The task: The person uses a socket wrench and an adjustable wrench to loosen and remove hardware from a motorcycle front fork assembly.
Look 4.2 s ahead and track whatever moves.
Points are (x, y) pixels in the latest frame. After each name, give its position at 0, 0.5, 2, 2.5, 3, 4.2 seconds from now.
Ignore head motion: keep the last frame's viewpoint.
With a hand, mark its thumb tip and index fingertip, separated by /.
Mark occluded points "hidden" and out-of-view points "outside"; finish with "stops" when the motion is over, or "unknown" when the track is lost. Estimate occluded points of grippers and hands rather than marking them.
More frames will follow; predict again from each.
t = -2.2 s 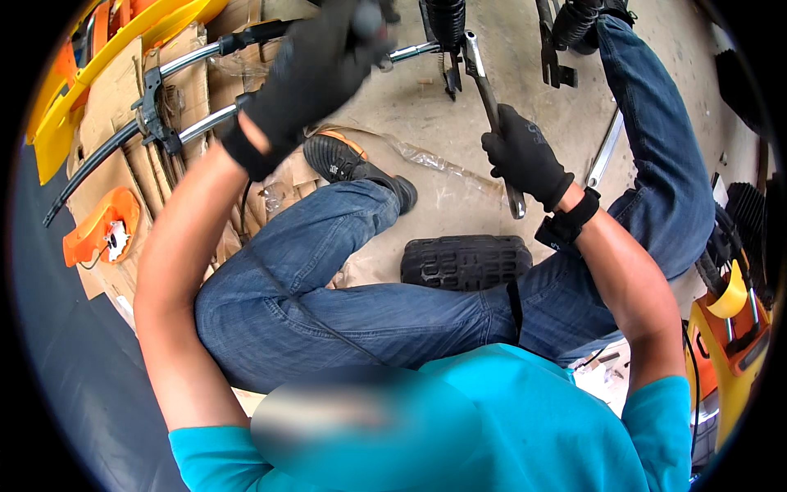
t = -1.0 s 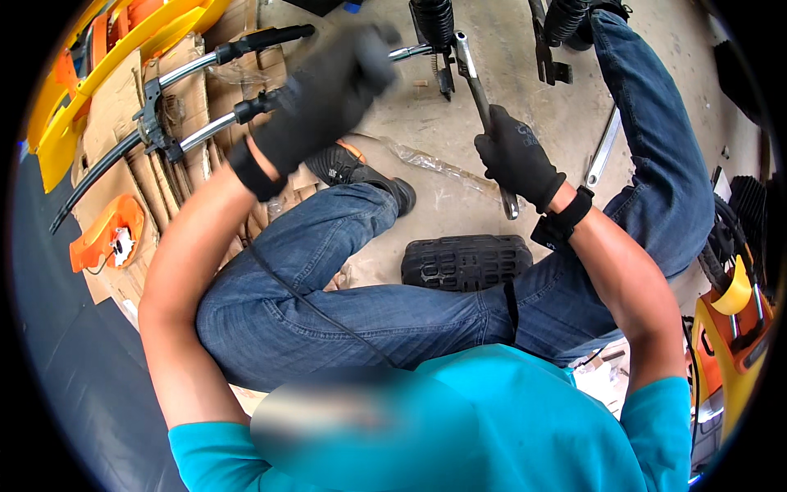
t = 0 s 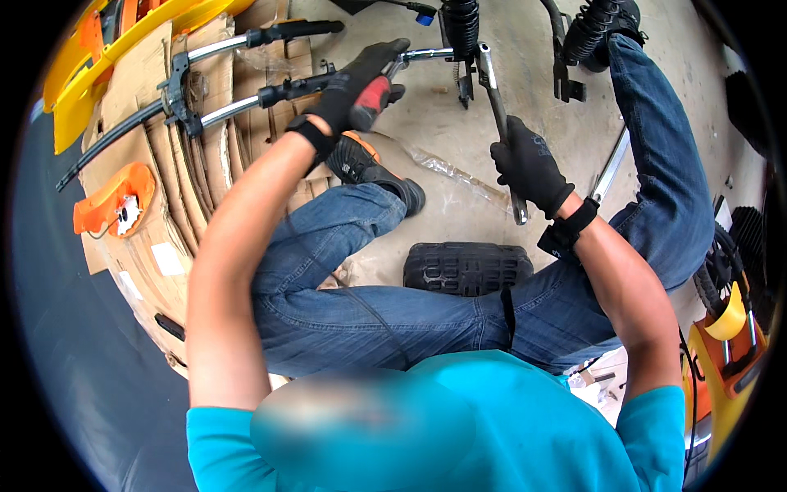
adjustable wrench: (503, 130) (504, 135) (502, 129) (510, 141) (484, 146) (484, 146)
red-handled socket wrench: (380, 86) (385, 83) (380, 25) (367, 45) (365, 48) (383, 40)
left hand: (392, 80)/(405, 47) (409, 64)/(407, 50) (412, 62)/(410, 53) (403, 66)/(404, 49) (401, 65)/(404, 46) (408, 57)/(408, 55)
right hand: (497, 145)/(505, 140) (497, 149)/(506, 145) (497, 146)/(504, 140) (501, 152)/(509, 152) (494, 136)/(498, 129) (478, 48)/(476, 60)

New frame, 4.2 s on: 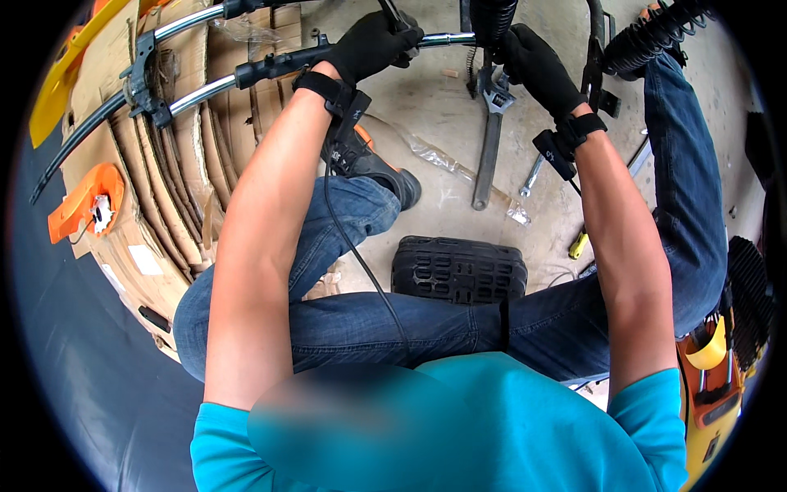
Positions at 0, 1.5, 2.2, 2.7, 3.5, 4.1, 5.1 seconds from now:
adjustable wrench: (491, 138) (491, 138) (491, 138) (491, 138) (491, 138) (491, 138) (536, 157)
red-handled socket wrench: (389, 10) (384, 58) (405, 83) (411, 125) outside outside outside
left hand: (418, 33)/(417, 29) (406, 47)/(424, 21) (415, 50)/(420, 20) (415, 61)/(434, 29) (421, 32)/(420, 24) (412, 32)/(417, 20) (408, 30)/(419, 14)
right hand: (503, 33)/(497, 45) (497, 48)/(492, 58) (504, 54)/(503, 54) (512, 43)/(503, 53) (511, 41)/(501, 51) (501, 124)/(512, 129) (521, 163)/(515, 168)

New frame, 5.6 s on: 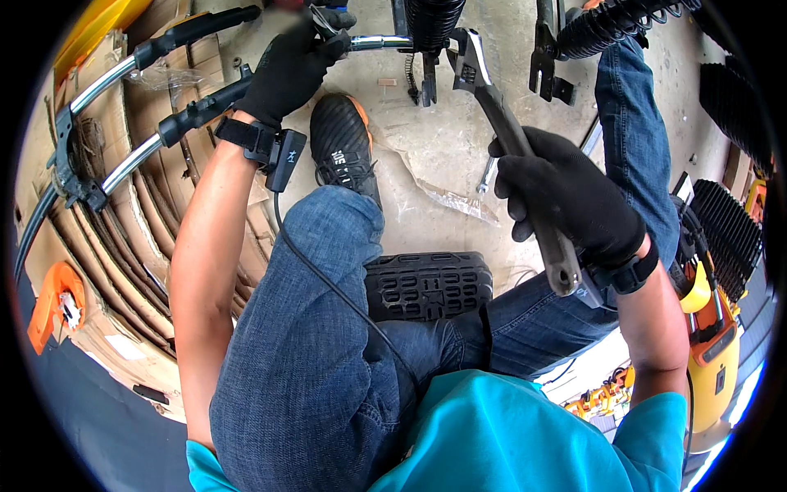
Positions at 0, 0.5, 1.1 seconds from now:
adjustable wrench: (513, 141) (525, 136) (495, 147)
red-handled socket wrench: (316, 16) (319, 17) (336, 24)
right hand: (508, 161)/(501, 166) (533, 168)/(508, 142) (482, 179)/(494, 180)

